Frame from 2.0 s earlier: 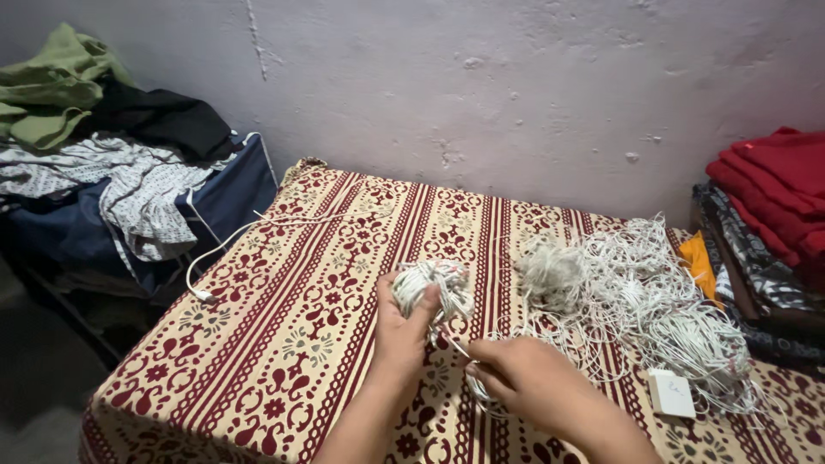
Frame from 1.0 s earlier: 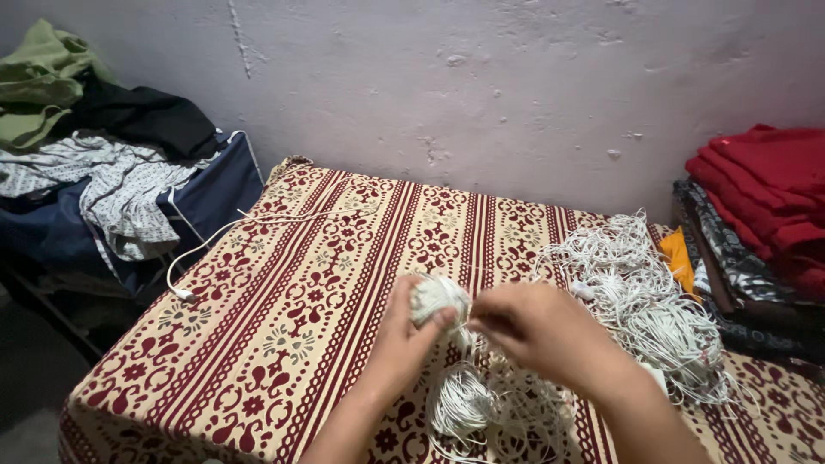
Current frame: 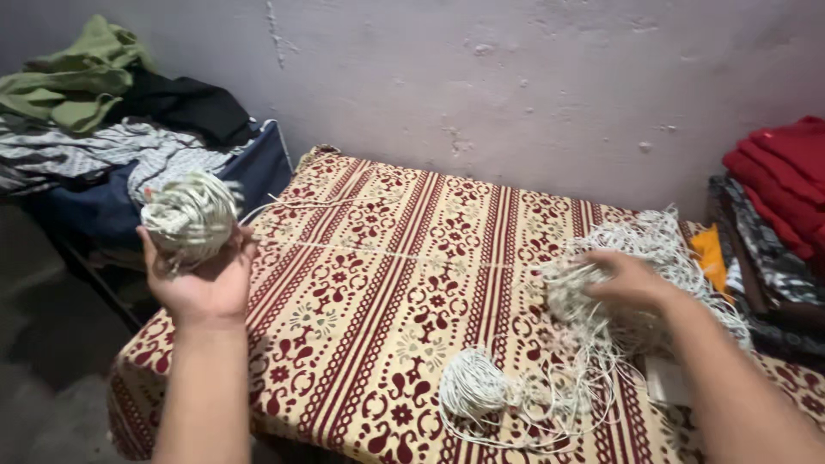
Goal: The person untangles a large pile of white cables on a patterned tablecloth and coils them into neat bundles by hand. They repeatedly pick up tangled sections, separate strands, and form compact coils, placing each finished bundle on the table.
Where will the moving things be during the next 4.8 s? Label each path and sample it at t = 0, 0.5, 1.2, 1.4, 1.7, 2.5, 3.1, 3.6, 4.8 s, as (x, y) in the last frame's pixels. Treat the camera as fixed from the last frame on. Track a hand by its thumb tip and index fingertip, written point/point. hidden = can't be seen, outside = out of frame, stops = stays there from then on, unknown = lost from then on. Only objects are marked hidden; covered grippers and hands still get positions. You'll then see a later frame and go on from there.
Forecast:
ball of wound white cable: (191, 219) (382, 259) (454, 319) (477, 305) (433, 259) (467, 290) (229, 239) (407, 264) (448, 264)
small tangle of white cable: (576, 294) (546, 251) (546, 251) (546, 251) (546, 251) (546, 251) (612, 249) (537, 220) (505, 316)
left hand: (142, 228)/(183, 197) (335, 247)/(370, 232) (449, 308)/(447, 290) (452, 286)/(479, 271) (418, 249)/(420, 248) (433, 261)/(469, 254) (172, 245)/(204, 221) (363, 253)/(395, 244) (457, 270)/(442, 258)
right hand: (582, 293)/(573, 262) (480, 286)/(462, 226) (484, 272)/(478, 279) (482, 273)/(471, 288) (468, 325)/(469, 337) (477, 294)/(485, 260) (619, 242)/(622, 206) (454, 319)/(442, 247) (504, 281)/(499, 290)

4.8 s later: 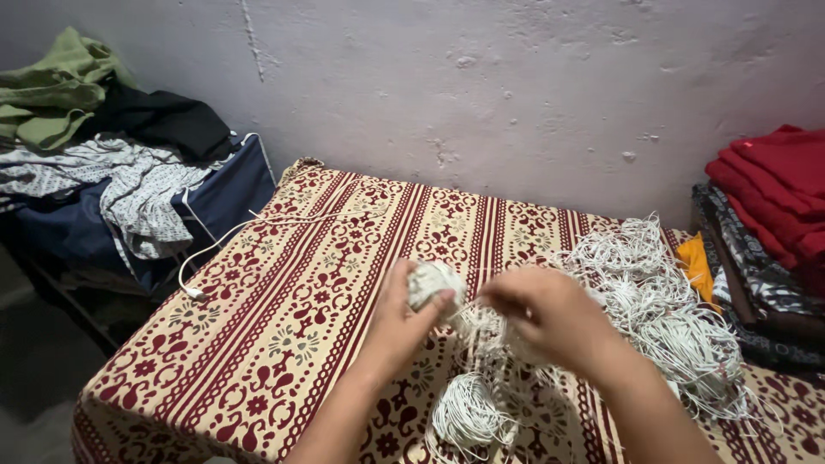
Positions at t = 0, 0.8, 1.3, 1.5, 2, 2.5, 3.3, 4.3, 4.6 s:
ball of wound white cable: (436, 287) (272, 248) (263, 276) (345, 292) (395, 295) (462, 313) (472, 331) (300, 280) (370, 310)
small tangle of white cable: (496, 342) (521, 350) (605, 193) (551, 258) (551, 258) (551, 258) (551, 258) (536, 236) (497, 278)
left hand: (446, 294)/(430, 280) (222, 252)/(252, 225) (214, 272)/(242, 257) (299, 278)/(331, 266) (397, 282)/(382, 275) (418, 289)/(459, 282) (469, 315)/(475, 309) (258, 282)/(276, 270) (348, 301)/(364, 289)
right hand: (493, 305)/(489, 314) (515, 377)/(511, 320) (598, 236)/(577, 177) (531, 278)/(515, 244) (462, 377)/(458, 369) (483, 311)/(471, 310) (481, 289)/(479, 297) (592, 230)/(579, 211) (534, 286)/(510, 261)

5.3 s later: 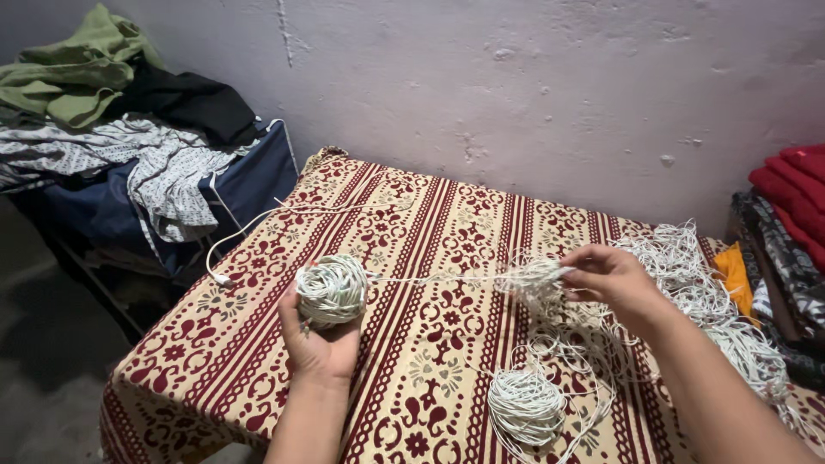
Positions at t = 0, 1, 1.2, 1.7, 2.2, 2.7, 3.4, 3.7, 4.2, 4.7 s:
ball of wound white cable: (331, 289) (329, 300) (282, 290) (307, 281) (229, 282) (307, 305) (287, 267) (271, 270) (326, 281) (421, 294)
small tangle of white cable: (535, 280) (548, 282) (559, 285) (556, 281) (561, 285) (626, 259) (581, 281) (565, 280) (569, 283) (546, 317)
left hand: (298, 290)/(314, 265) (302, 296)/(310, 284) (249, 288)/(263, 268) (279, 277)/(291, 255) (176, 281)/(200, 254) (281, 298)/(289, 278) (252, 261)/(268, 242) (232, 265)/(255, 247) (295, 270)/(309, 259) (396, 282)/(417, 268)
right hand: (563, 268)/(557, 265) (551, 302)/(540, 283) (584, 294)/(575, 282) (622, 276)/(626, 221) (548, 317)/(539, 304) (615, 281)/(589, 258) (531, 324)/(525, 314) (550, 333)/(540, 319) (579, 333)/(564, 321) (468, 334)/(453, 283)

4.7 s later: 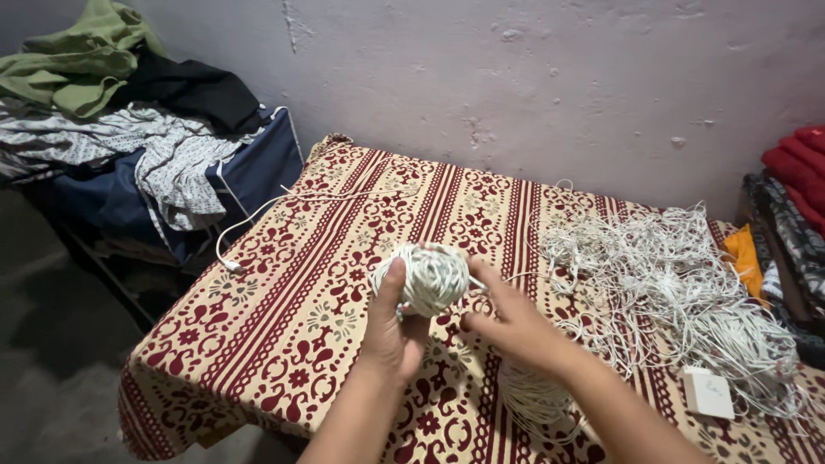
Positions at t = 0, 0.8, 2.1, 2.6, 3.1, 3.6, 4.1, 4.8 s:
ball of wound white cable: (425, 278) (472, 274) (399, 265) (405, 270) (412, 271) (450, 284) (485, 291) (541, 276)
left hand: (400, 266)/(421, 253) (439, 253)/(468, 257) (381, 249)/(369, 266) (389, 254)/(384, 256) (387, 254)/(406, 255) (432, 267)/(441, 259) (476, 286)/(468, 266) (475, 304)/(476, 313)
right hand: (473, 317)/(456, 267) (494, 335)/(496, 341) (460, 323)/(452, 311) (465, 333)/(462, 324) (481, 314)/(470, 319) (480, 338)/(505, 250) (476, 326)/(488, 262) (526, 303)/(552, 244)

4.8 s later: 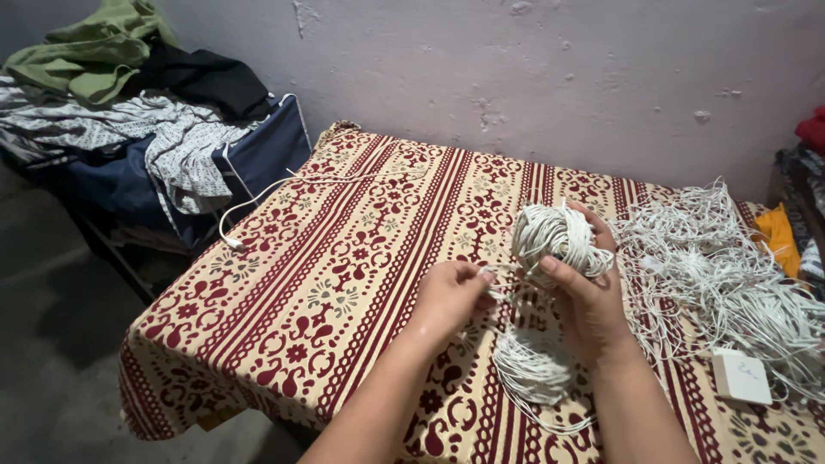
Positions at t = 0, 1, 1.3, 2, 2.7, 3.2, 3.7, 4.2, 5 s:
ball of wound white cable: (558, 241) (518, 276) (532, 254) (528, 254) (559, 243) (554, 233) (558, 250) (544, 268) (527, 291)
small tangle of white cable: (548, 290) (548, 290) (548, 290) (548, 290) (528, 241) (547, 235) (574, 226) (568, 232) (554, 245)
left hand: (488, 279)/(489, 289) (488, 258)/(479, 253) (511, 275)/(504, 252) (547, 302)/(543, 266) (571, 306)/(597, 276) (585, 251)/(538, 185) (569, 297)/(543, 189) (552, 326)/(573, 238) (531, 341)/(539, 250)
right hand: (541, 268)/(569, 209) (508, 315)/(515, 249) (514, 278)/(541, 233) (529, 253)/(502, 261) (601, 250)/(549, 251) (590, 254)/(573, 230) (580, 246)/(545, 234) (627, 239)/(565, 224) (560, 260)/(580, 246)

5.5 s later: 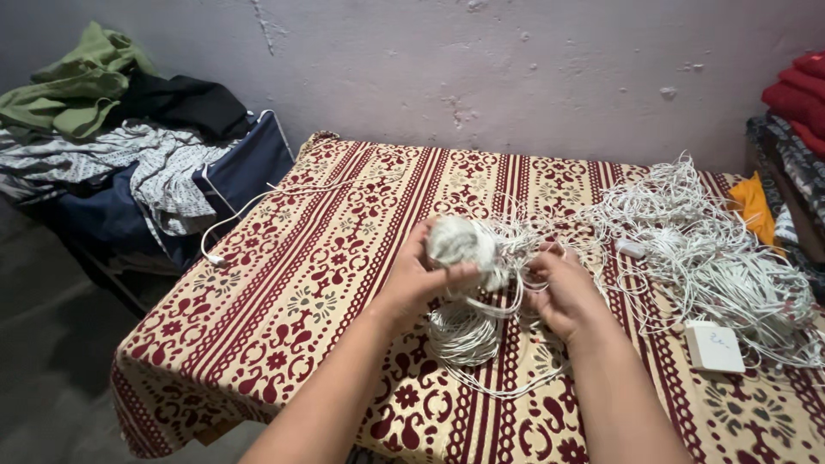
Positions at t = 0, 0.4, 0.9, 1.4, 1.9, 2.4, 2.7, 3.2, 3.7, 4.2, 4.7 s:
ball of wound white cable: (462, 250) (359, 205) (345, 245) (350, 256) (345, 254) (321, 260) (328, 259) (345, 259) (347, 259) (345, 259) (321, 260)
small tangle of white cable: (513, 245) (532, 247) (490, 244) (481, 245) (470, 241) (516, 239) (501, 250) (501, 242) (492, 224) (486, 204) (530, 216)
left hand: (472, 270)/(458, 226) (325, 196)/(355, 189) (312, 238)/(337, 230) (316, 249)/(346, 236) (313, 249)/(341, 237) (294, 249)/(319, 240) (303, 250)/(324, 240) (317, 252)/(338, 236) (319, 250)/(342, 240) (322, 249)/(345, 240) (292, 254)/(311, 242)
right hand: (530, 263)/(536, 252) (564, 265)/(585, 247) (521, 238)/(525, 216) (458, 224)/(454, 232) (484, 195)/(475, 200) (572, 207)/(566, 195) (571, 219)/(548, 203) (505, 224)/(499, 232) (514, 209)/(506, 205) (475, 163)/(472, 171) (560, 233)/(564, 226)

